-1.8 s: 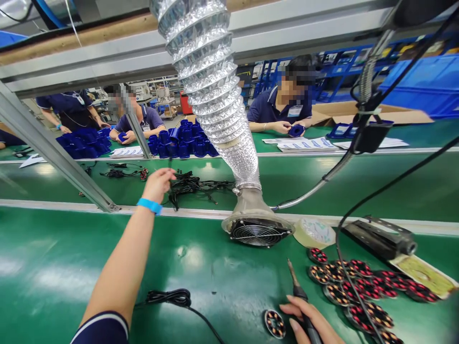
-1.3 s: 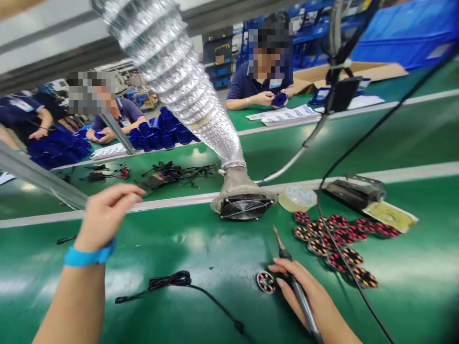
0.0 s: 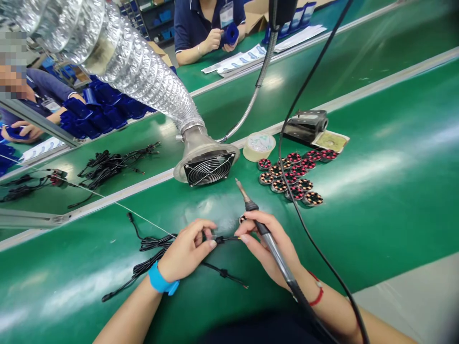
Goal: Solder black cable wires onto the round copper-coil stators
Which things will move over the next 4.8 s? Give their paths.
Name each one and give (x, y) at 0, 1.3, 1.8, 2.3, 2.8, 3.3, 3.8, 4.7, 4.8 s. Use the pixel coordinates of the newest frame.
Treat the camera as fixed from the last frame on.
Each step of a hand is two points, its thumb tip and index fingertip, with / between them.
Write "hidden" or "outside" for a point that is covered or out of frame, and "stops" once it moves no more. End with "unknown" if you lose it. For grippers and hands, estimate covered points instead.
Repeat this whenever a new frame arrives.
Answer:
soldering iron: (273, 247) (265, 237) (292, 256) (306, 265) (308, 267) (269, 237) (252, 233) stops
bundled black cable: (155, 243) (163, 239) (167, 236) (173, 234) (175, 235) (173, 235) stops
thin silver solder wire: (133, 212) (126, 211) (140, 212) (156, 216) (160, 218) (157, 217) (150, 215) (156, 199) (153, 200)
left hand: (215, 239)/(216, 236) (229, 228)/(226, 232) (226, 229)/(226, 232) (228, 226)/(226, 232) (228, 226)/(226, 230) (228, 225)/(226, 229) (226, 224)/(225, 228) (228, 229)/(232, 234) (226, 228)/(231, 233)
right hand: (244, 235)/(244, 217) (253, 227)/(243, 213) (260, 239)/(255, 226) (263, 247)/(265, 240) (262, 248)/(265, 240) (248, 223)/(235, 211) (239, 222)/(227, 212) (237, 225)/(229, 211) (238, 226)/(229, 212)

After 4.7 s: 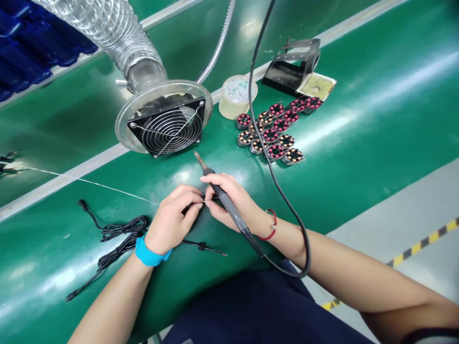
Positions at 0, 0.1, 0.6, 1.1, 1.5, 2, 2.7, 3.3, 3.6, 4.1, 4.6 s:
soldering iron: (228, 204) (228, 206) (227, 204) (277, 220) (290, 234) (287, 233) (226, 208) (225, 207) (218, 207) (223, 203) (226, 204)
thin silver solder wire: (90, 183) (86, 185) (83, 194) (89, 199) (104, 200) (111, 200) (104, 201) (96, 198) (108, 201) (118, 195) (128, 189)
right hand: (209, 198)/(199, 183) (212, 198)/(199, 184) (210, 197)/(196, 186) (235, 200)/(226, 185) (244, 220)/(242, 214) (240, 221)/(241, 213) (212, 200)/(197, 188) (212, 197)/(199, 184) (208, 200)/(195, 188) (208, 205)/(196, 183) (211, 199)/(200, 181)

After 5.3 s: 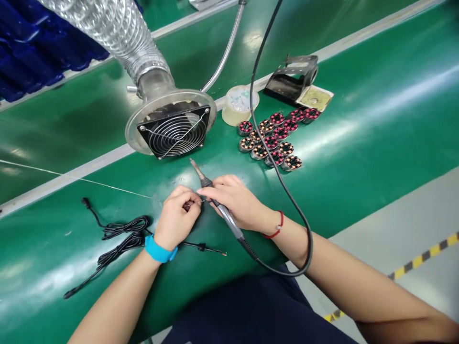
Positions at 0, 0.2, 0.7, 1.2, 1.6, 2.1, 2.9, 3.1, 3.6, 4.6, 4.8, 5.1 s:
soldering iron: (224, 211) (221, 216) (260, 209) (287, 233) (287, 233) (288, 231) (229, 205) (224, 207) (226, 211) (229, 199) (248, 199) (272, 172)
bundled black cable: (127, 227) (126, 227) (129, 226) (134, 224) (136, 224) (136, 224) (131, 225) (131, 225) (133, 224) (120, 222) (79, 213) (71, 217)
round copper-coil stator: hidden hidden (213, 191) (215, 192) (215, 192) (215, 192) (211, 191) (212, 194) (209, 189) (204, 182) (179, 177) (166, 177)
thin silver solder wire: (82, 180) (86, 180) (97, 184) (117, 190) (122, 190) (122, 191) (104, 188) (99, 205) (104, 199) (40, 208) outside (32, 205)
left hand: (196, 203)/(201, 208) (197, 202)/(201, 207) (200, 204)/(205, 208) (203, 204)/(207, 208) (203, 203)/(207, 207) (203, 203)/(207, 207) (201, 207)/(201, 200) (200, 201)/(197, 206) (207, 199)/(205, 206) (107, 231)/(103, 229) (73, 227)/(62, 234) (79, 230)/(83, 227)
right hand: (213, 201)/(197, 194) (211, 203)/(195, 198) (227, 191)/(219, 176) (245, 221)/(247, 216) (243, 222)/(247, 213) (244, 218)/(246, 208) (216, 197)/(202, 185) (214, 200)/(200, 184) (211, 202)/(199, 188) (216, 193)/(207, 176) (231, 186)/(221, 171) (266, 164)/(255, 156)

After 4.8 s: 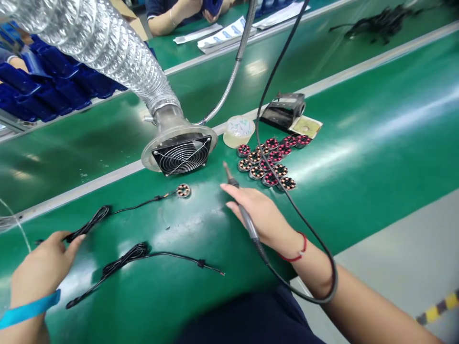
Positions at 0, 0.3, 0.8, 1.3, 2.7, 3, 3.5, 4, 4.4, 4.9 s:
soldering iron: (245, 216) (268, 192) (234, 229) (228, 233) (239, 223) (239, 227) (236, 228) (233, 229) (233, 231) (230, 232)
round copper-coil stator: (184, 191) (173, 191) stops
round copper-coil stator: (257, 172) (255, 173) (215, 215) (214, 223) (220, 218) (220, 222) (218, 223) stops
thin silver solder wire: (18, 225) (60, 212) (88, 207) (90, 199) (100, 197) (100, 205) (98, 216) (108, 185) (114, 164) (107, 179)
left hand: (86, 234)/(75, 241) (94, 237)/(97, 235) (194, 216)/(196, 221) (206, 218)/(203, 225) (205, 228)/(205, 229) (211, 231)/(211, 226) (196, 213)/(196, 218) (210, 224)/(209, 235) (205, 225)/(205, 228) (204, 213)/(206, 219)
right hand: (231, 203)/(221, 189) (262, 184)/(253, 176) (228, 220)/(210, 213) (215, 230)/(206, 217) (216, 232)/(221, 203) (215, 239)/(221, 206) (213, 236)/(217, 207) (213, 232)/(213, 210) (216, 228)/(209, 210) (218, 228)/(207, 212)

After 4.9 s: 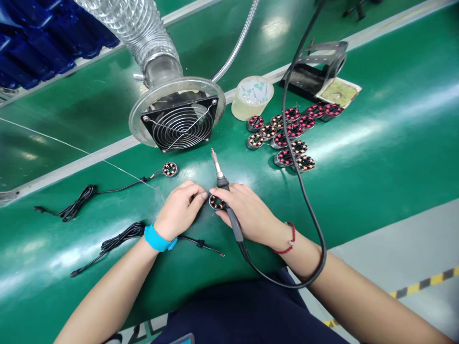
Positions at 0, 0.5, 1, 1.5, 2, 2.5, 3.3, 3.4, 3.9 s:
soldering iron: (232, 214) (243, 206) (239, 226) (239, 233) (240, 225) (238, 226) (283, 243) (283, 242) (279, 238)
thin silver solder wire: (86, 153) (80, 195) (70, 181) (65, 189) (72, 177) (73, 185) (113, 185) (117, 183) (122, 186)
left hand: (204, 193)/(205, 200) (207, 251)/(209, 247) (201, 228)/(202, 233) (195, 223)/(196, 221) (197, 216)/(199, 213) (209, 220)/(206, 228) (202, 196)/(201, 203) stops
right hand: (218, 210)/(207, 193) (237, 203)/(218, 184) (214, 220)/(211, 196) (211, 223)/(210, 202) (212, 222)/(214, 196) (212, 222)/(212, 203) (239, 223)/(243, 214) (239, 221)/(243, 212) (238, 221)/(242, 209)

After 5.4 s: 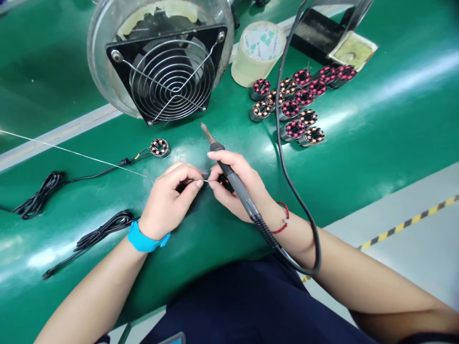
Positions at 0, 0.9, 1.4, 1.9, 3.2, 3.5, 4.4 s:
soldering iron: (240, 189) (247, 191) (309, 227) (305, 225) (230, 195) (239, 193) (243, 196)
bundled black cable: (105, 230) (108, 228) (116, 223) (118, 222) (109, 229) stops
thin silver solder wire: (75, 153) (87, 157) (103, 163) (108, 166) (86, 174) (89, 154) (93, 165)
right hand: (214, 181)/(206, 158) (224, 176)/(212, 157) (252, 210)/(256, 202) (251, 210)/(254, 199) (214, 185)/(200, 172) (216, 183)/(205, 168) (219, 184)/(206, 171)

